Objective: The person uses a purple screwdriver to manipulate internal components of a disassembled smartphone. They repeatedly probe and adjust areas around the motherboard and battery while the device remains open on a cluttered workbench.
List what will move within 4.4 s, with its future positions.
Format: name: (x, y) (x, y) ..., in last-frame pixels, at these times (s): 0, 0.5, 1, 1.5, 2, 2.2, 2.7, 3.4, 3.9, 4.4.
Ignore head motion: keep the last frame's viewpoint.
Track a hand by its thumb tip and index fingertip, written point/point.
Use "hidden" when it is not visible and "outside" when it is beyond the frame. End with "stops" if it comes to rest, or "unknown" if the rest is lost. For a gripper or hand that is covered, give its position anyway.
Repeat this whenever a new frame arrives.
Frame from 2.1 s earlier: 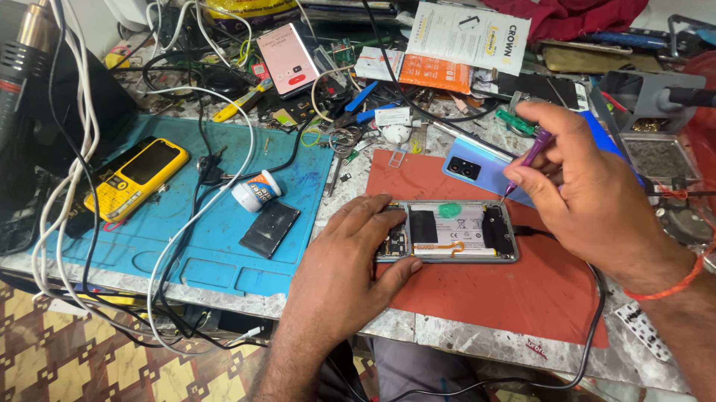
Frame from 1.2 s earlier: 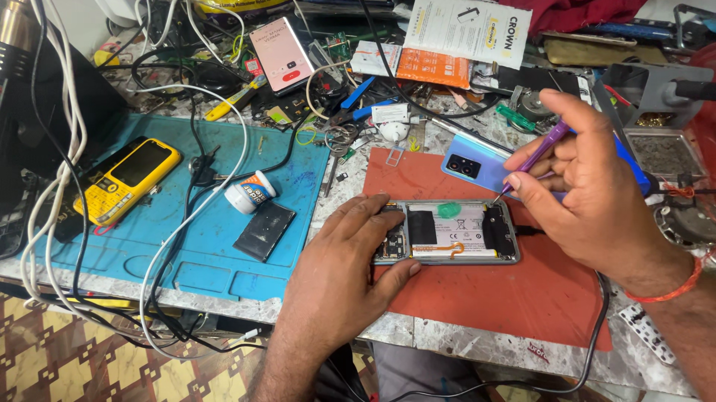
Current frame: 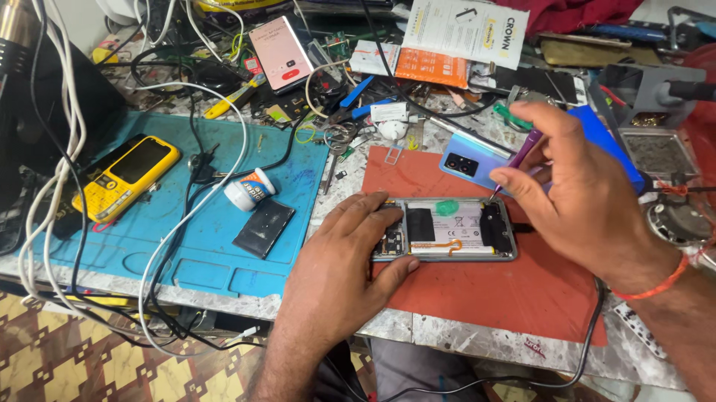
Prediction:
purple screwdriver: (516, 161) (511, 161) (520, 214) (538, 281) (516, 186) (464, 132) (433, 134) (534, 199) (521, 206) (532, 212)
left hand: (413, 264)/(393, 212) (411, 264)/(391, 213) (413, 264)/(395, 213) (412, 264)/(392, 213) (415, 264)/(394, 211) (416, 267)/(391, 198) (417, 272)/(371, 182) (412, 267)/(376, 190) stops
right hand: (497, 179)/(519, 110) (498, 176)/(522, 94) (545, 222)/(486, 190) (566, 295)/(516, 254) (501, 200)/(495, 183) (445, 142)/(450, 131) (442, 141)/(428, 131) (513, 211)/(511, 200) (505, 216)/(506, 204) (514, 220)/(514, 210)

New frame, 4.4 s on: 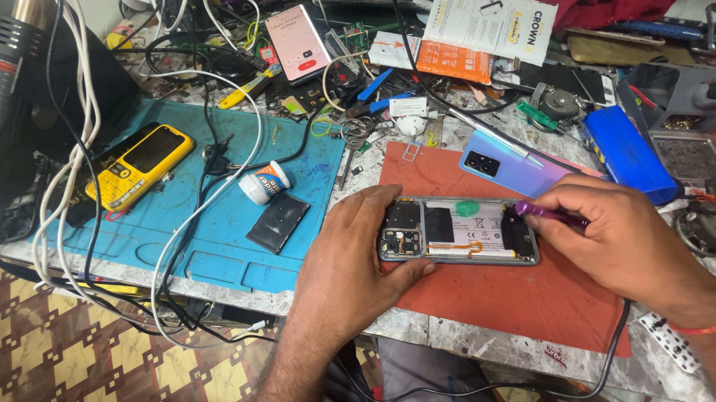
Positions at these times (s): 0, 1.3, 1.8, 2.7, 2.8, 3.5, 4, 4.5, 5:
purple screwdriver: (550, 214) (591, 176) (593, 177) (572, 176) (554, 178) (557, 173) stops
right hand: (531, 222)/(531, 212) (565, 188)/(618, 124) (567, 188)/(623, 124) (533, 198)/(574, 133) (545, 200)/(560, 137) (550, 190)/(544, 131) (542, 190)/(560, 118) (542, 187)/(551, 126) (546, 191)/(570, 130)

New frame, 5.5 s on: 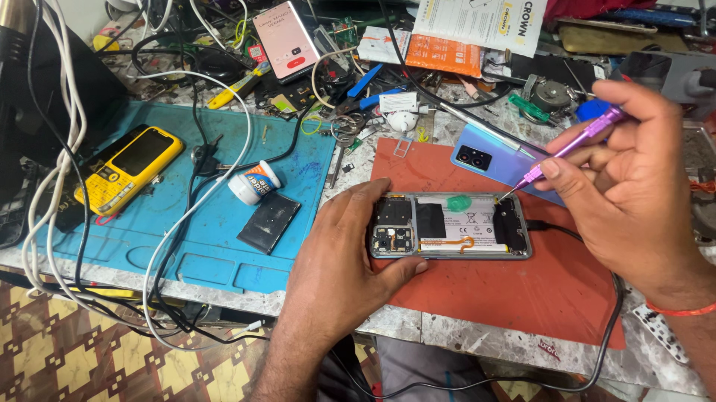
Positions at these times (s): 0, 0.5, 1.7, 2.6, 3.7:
purple screwdriver: (563, 152) (562, 158) (440, 166) (513, 143) (539, 108)
left hand: (419, 266)/(378, 182) (407, 267)/(376, 177) (397, 221)/(387, 209) (366, 228)/(382, 218) (394, 235)/(386, 209)
right hand: (553, 165)/(597, 95) (551, 165)/(609, 89) (435, 184)/(452, 107) (499, 189)/(510, 157) (531, 118)/(528, 102)

